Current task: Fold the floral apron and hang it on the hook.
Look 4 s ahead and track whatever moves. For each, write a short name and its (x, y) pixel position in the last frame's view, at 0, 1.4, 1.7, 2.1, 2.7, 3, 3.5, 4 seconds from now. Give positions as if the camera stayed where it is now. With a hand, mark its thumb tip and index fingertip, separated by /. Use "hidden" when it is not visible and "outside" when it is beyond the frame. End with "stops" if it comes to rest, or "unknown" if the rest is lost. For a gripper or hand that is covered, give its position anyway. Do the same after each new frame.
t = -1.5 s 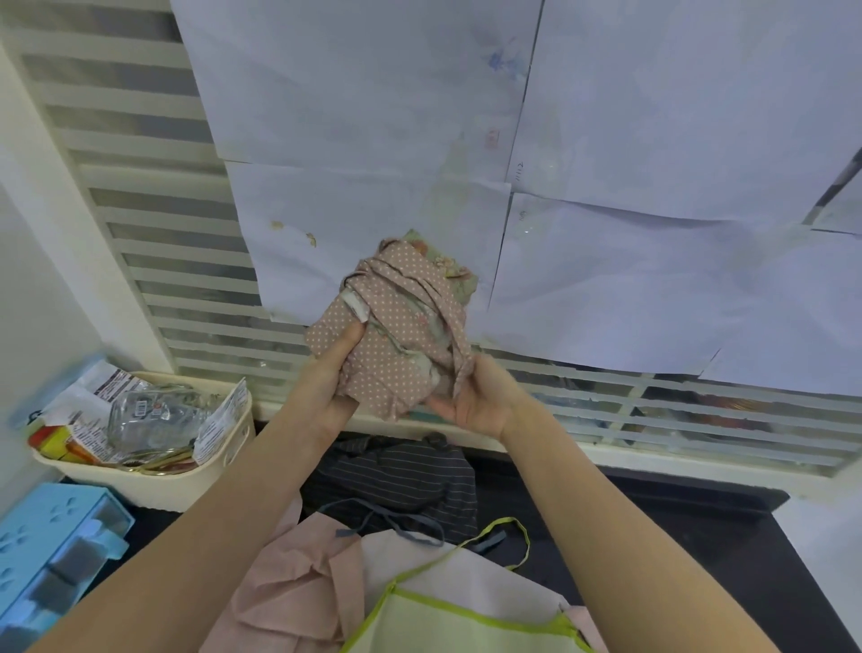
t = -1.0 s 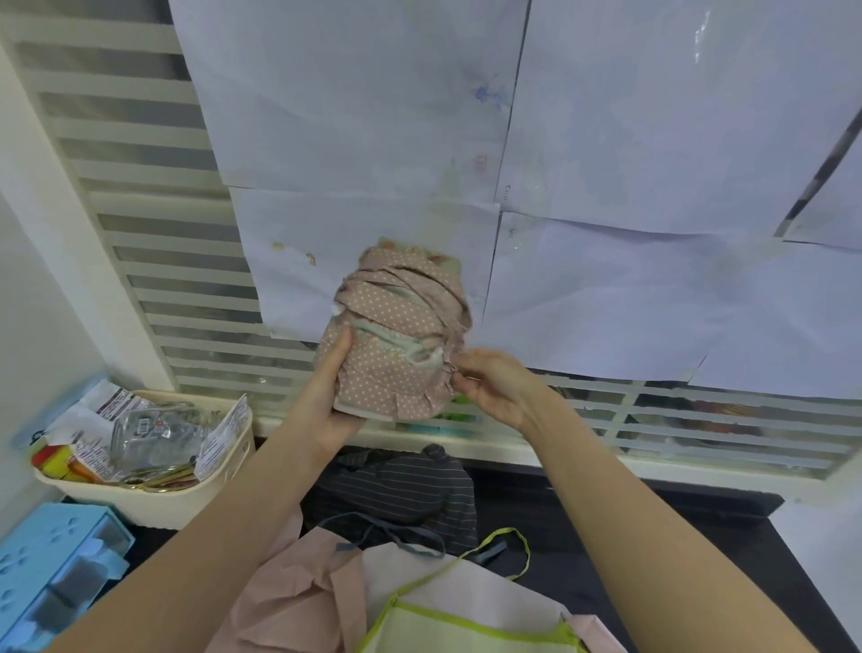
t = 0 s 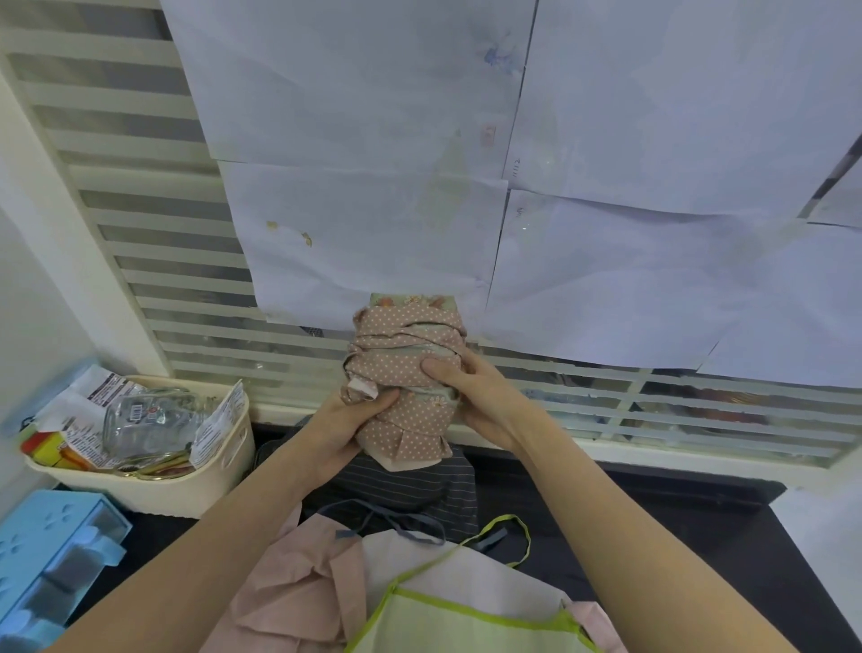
floral apron with pink polka-dot trim: (407, 380) (436, 373) (434, 376) (425, 395) (422, 396) (392, 350) (428, 375) (438, 386)
left hand: (407, 393)/(409, 375) (405, 367)/(406, 318) (404, 349)/(408, 319) (391, 375)/(415, 339) (386, 366)/(403, 350) (340, 336)/(362, 327) (374, 343)/(380, 340) (389, 333)/(396, 313)
right hand: (418, 366)/(415, 353) (476, 330)/(481, 317) (455, 307)/(453, 315) (470, 318)/(469, 319) (386, 343)/(437, 350) (462, 353)/(469, 349) (493, 300)/(488, 322) (463, 363)/(458, 370)

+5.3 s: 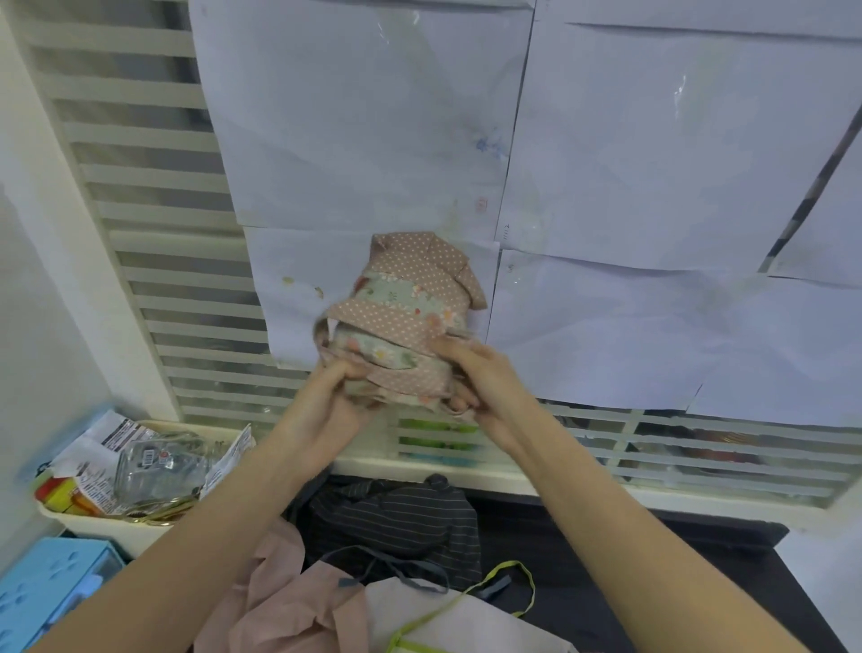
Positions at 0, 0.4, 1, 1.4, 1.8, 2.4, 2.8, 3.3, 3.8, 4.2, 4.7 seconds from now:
floral apron with pink polka-dot trim: (401, 326) (429, 352) (489, 291) (504, 117) outside outside outside outside outside outside outside
left hand: (385, 363)/(384, 334) (397, 310)/(410, 316) (452, 277)/(460, 230) (468, 79)/(457, 22) outside unknown
right hand: (425, 346)/(428, 351) (451, 316)/(466, 338) (468, 222)/(504, 228) outside outside unknown

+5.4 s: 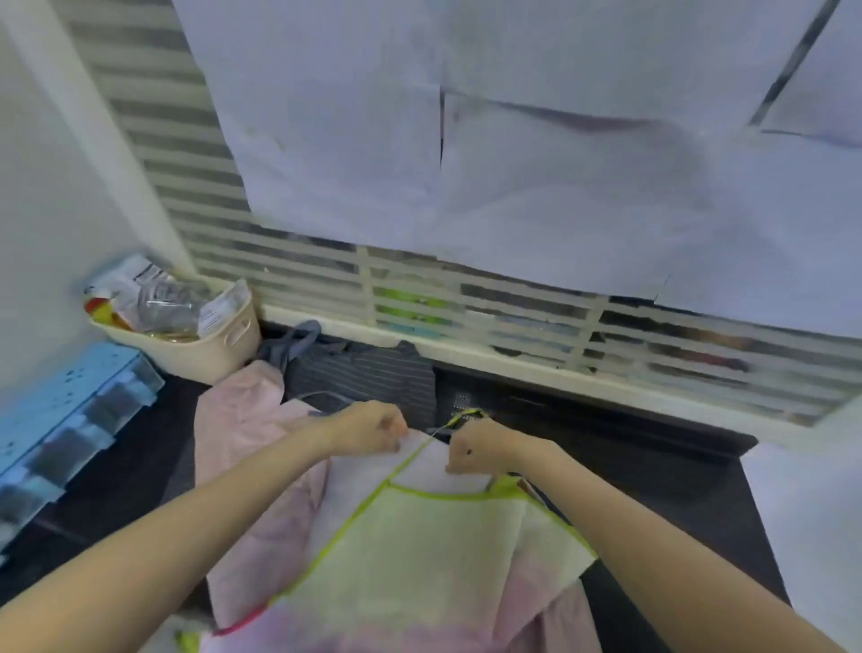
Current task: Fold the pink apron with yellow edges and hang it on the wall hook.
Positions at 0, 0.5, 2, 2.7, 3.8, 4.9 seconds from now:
bright pink apron with yellow-green edges: (424, 565) (369, 589) (640, 260) (560, 535) (569, 571) (566, 551)
left hand: (395, 444)/(402, 438) (376, 512)/(378, 443) unknown
right hand: (451, 466)/(472, 473) (450, 469)/(442, 472) unknown

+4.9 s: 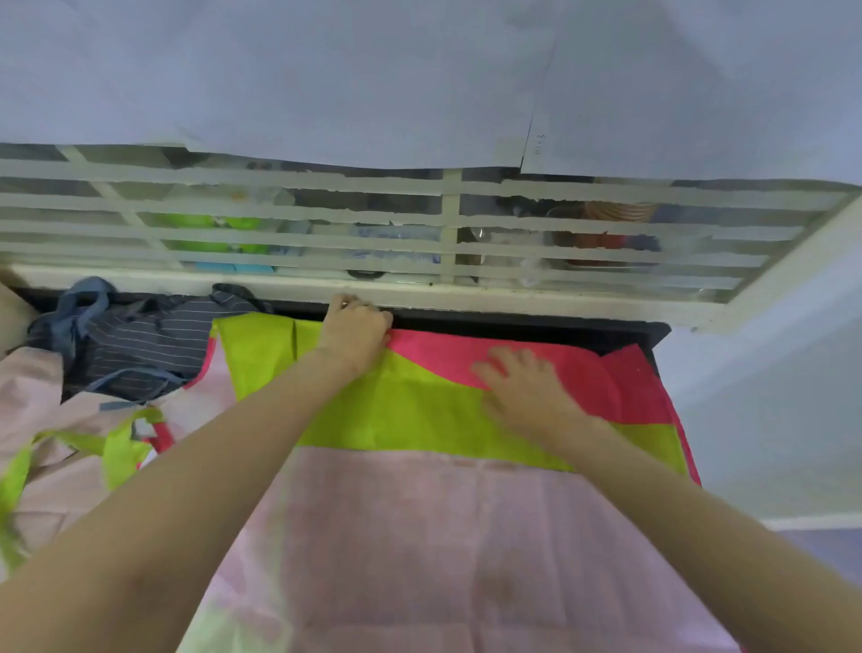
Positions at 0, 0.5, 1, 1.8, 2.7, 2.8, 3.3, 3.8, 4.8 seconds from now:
bright pink apron with yellow-green edges: (458, 498) (422, 511) (408, 516) (417, 606) (393, 507) (397, 500) (403, 512) (400, 494) (427, 486)
left hand: (386, 323)/(385, 320) (322, 421)/(329, 404) (289, 444)/(302, 403) outside (202, 527)/(191, 477) (233, 531)/(266, 434) (287, 451)/(272, 467) (301, 467)/(314, 427) (401, 357)/(403, 345)
right hand: (489, 398)/(477, 363) (437, 426)/(397, 380) (482, 413)/(479, 403) outside/(315, 620) (486, 494)/(474, 478) (492, 490)/(477, 465) (302, 518)/(295, 534) (459, 500)/(476, 475) (507, 372)/(490, 350)

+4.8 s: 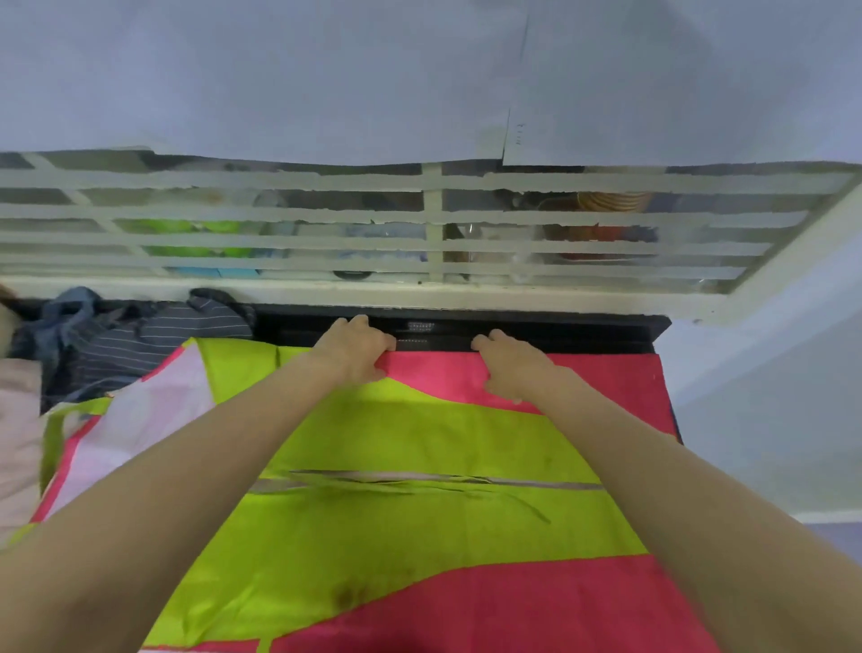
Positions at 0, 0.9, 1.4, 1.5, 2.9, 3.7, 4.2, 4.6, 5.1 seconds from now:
bright pink apron with yellow-green edges: (418, 491) (387, 519) (373, 516) (363, 525) (238, 469) (242, 495) (261, 507) (262, 509) (224, 512)
left hand: (388, 360)/(391, 347) (165, 602)/(191, 539) (172, 581)/(172, 567) (162, 582)/(158, 556) (134, 435)/(158, 392) (289, 611)/(289, 596) outside/(331, 646) outside/(354, 640) (252, 639)/(298, 645)
right hand: (498, 372)/(480, 349) (499, 527)/(484, 500) (487, 572)/(477, 544) (445, 602)/(458, 584) (267, 453)/(297, 420) (373, 511)/(383, 482) (421, 540)/(424, 527) (480, 534)/(409, 542) (367, 502)/(387, 504)

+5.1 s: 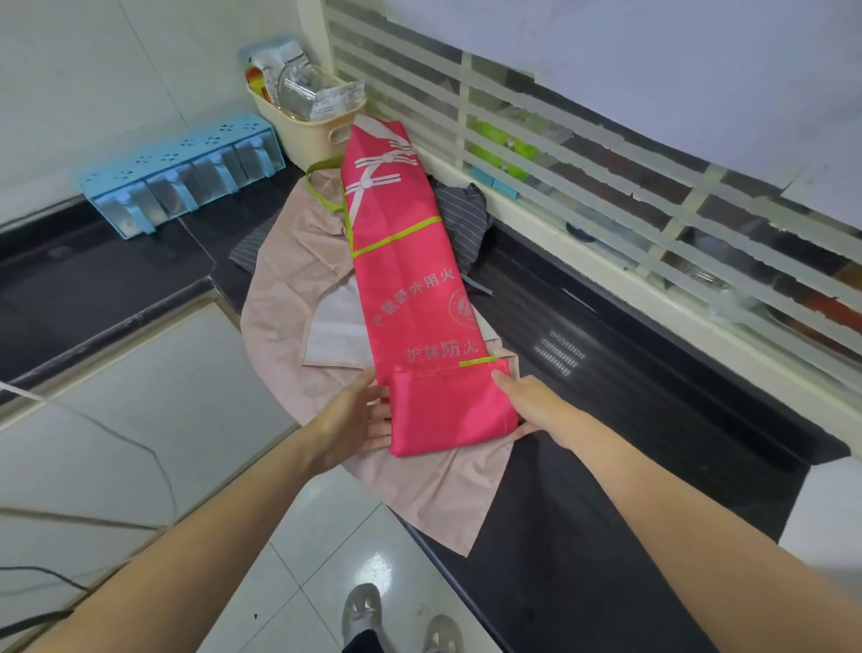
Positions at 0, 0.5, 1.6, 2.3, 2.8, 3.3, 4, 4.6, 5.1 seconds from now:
bright pink apron with yellow-green edges: (420, 303) (412, 315) (409, 289) (399, 290) (399, 291) (395, 270) (390, 266) (393, 257) (400, 263)
left hand: (390, 374)/(406, 400) (395, 407)/(386, 449) (401, 439)/(405, 408) (360, 372)/(349, 368) (371, 386)/(398, 355) (374, 372)/(368, 374) (390, 371)/(397, 324) (367, 351)/(375, 323) (356, 301)/(348, 322)
right hand: (490, 370)/(492, 393) (489, 387)/(506, 410) (482, 392)/(470, 371) (467, 354)/(476, 360) (437, 418)/(437, 363) (442, 364)/(447, 342) (434, 319)/(457, 318) (430, 355)/(429, 317) (430, 297)/(444, 318)

